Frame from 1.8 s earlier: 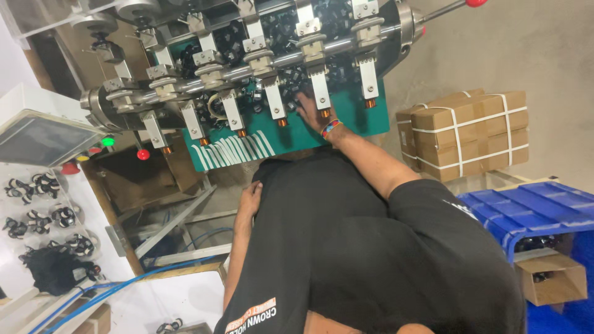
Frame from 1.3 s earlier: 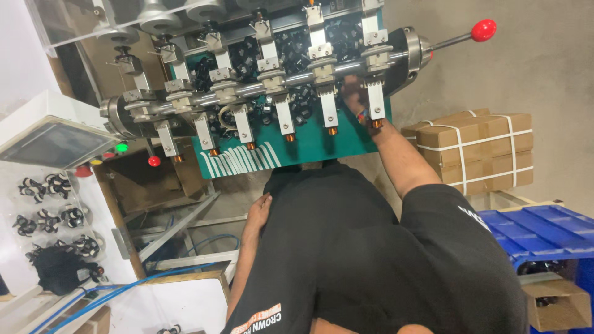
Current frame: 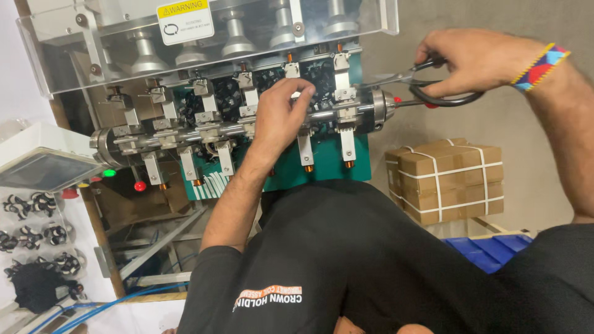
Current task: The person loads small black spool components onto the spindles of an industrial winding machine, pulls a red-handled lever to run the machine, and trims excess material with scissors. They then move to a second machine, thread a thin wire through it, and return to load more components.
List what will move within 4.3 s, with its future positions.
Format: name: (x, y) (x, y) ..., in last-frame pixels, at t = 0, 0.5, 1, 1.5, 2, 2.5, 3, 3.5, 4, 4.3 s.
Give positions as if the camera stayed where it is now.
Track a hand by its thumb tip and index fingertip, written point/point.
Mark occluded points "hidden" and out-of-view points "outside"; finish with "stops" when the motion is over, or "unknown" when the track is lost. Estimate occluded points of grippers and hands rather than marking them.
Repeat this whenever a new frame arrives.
black-handled scissors: (420, 82) (376, 89) (395, 91) (415, 108) (401, 116) (325, 102) (375, 145) (283, 107) (321, 134) (333, 146)
left hand: (313, 91)/(311, 89) (342, 76)/(332, 82) (329, 78)/(323, 79) (348, 72)/(345, 70) (339, 76)/(331, 73) (283, 72)/(278, 73) (313, 75)/(308, 76) (239, 86)/(233, 91) (251, 88)/(248, 88) (268, 80)/(265, 82)
right hand: (424, 95)/(424, 57) (388, 102)/(384, 72) (411, 101)/(407, 73) (425, 122)/(426, 96) (415, 132)/(412, 98) (338, 113)/(336, 89) (388, 156)/(377, 133) (299, 120)/(294, 92) (335, 145)/(327, 121) (346, 157)/(336, 133)

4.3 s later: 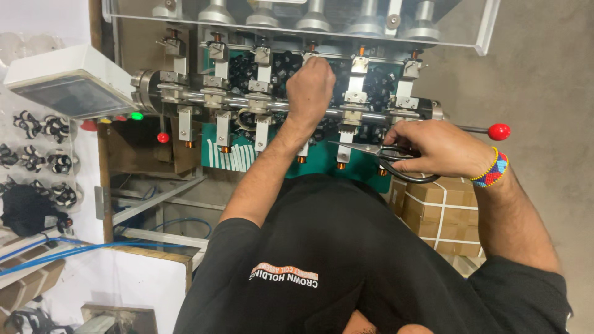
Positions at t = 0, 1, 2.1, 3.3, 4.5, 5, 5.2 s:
black-handled scissors: (382, 152) (255, 107) (216, 88) hidden hidden (363, 127) (363, 127)
left hand: (331, 68)/(327, 69) (202, 44)/(198, 44) (176, 60)/(171, 63) (197, 62)/(190, 64) unknown
right hand: (394, 166)/(388, 139) (252, 121)/(249, 95) (205, 101)/(208, 71) (332, 128)/(345, 115) (282, 193)/(284, 185) (277, 208)/(282, 202) (279, 209)/(281, 202)

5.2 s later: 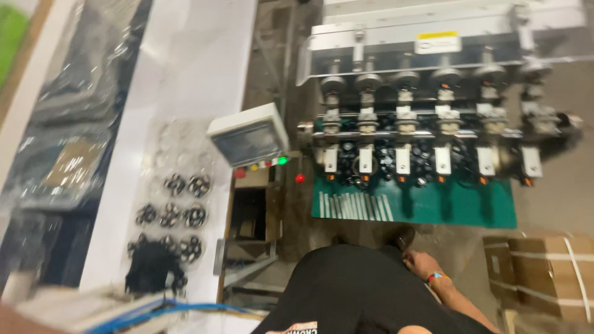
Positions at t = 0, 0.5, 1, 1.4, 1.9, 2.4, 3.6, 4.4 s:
thin threading wire: hidden hidden (524, 258) outside outside outside outside outside
right hand: (399, 258)/(398, 253) (381, 220)/(380, 213) (545, 275)/(550, 273) outside outside outside outside outside

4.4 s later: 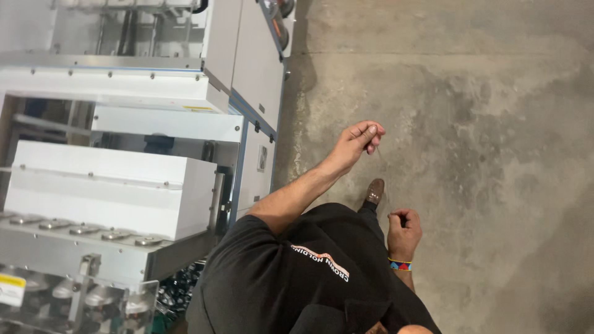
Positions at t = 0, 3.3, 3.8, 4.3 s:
thin threading wire: (384, 172) outside hidden hidden
left hand: (371, 120)/(379, 125) outside outside outside

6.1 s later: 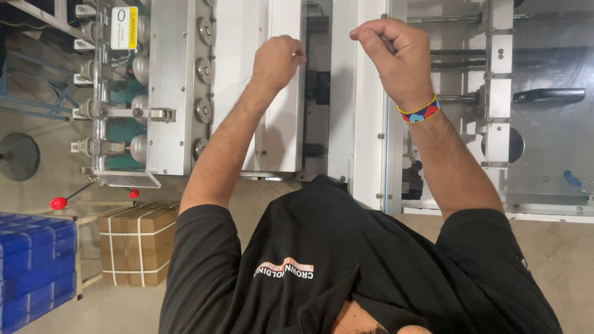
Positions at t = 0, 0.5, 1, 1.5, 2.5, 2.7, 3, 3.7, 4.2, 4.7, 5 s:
thin threading wire: (288, 56) (285, 57) (281, 59) (276, 62) (300, 89) (282, 94) (254, 100) (265, 125) (246, 135) (248, 133) (252, 136)
right hand: (363, 32)/(357, 36) (361, 36)/(354, 38) (346, 43)/(341, 43) (341, 33)/(332, 36) (310, 31)/(300, 47) (306, 48)/(292, 48) (297, 87)/(294, 81) (292, 98)/(291, 91) (288, 111)/(287, 105) (292, 115)/(290, 108) (299, 111)/(296, 102)

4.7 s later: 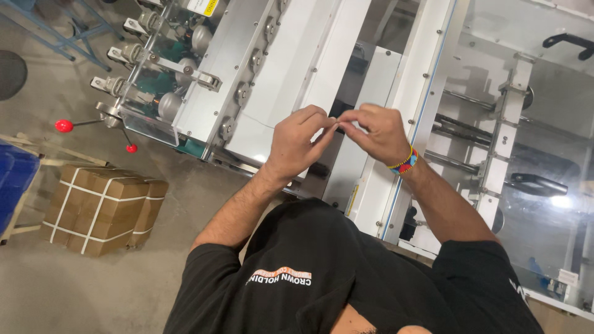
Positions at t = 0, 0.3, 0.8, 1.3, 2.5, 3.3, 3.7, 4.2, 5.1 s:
thin threading wire: (297, 128) (299, 132) (300, 132) (300, 135) (304, 136) (303, 137) (308, 135) (306, 138) (303, 142)
left hand: (331, 128)/(329, 123) (335, 132)/(335, 127) (338, 130)/(339, 124) (339, 132)/(340, 124) (340, 136)/(341, 128) (338, 135)/(340, 127) (340, 138)/(341, 132) stops
right hand: (340, 126)/(342, 120) (346, 126)/(347, 118) (350, 127)/(352, 119) (348, 131)/(351, 124) (350, 133)/(351, 127) (348, 134)/(350, 129) stops

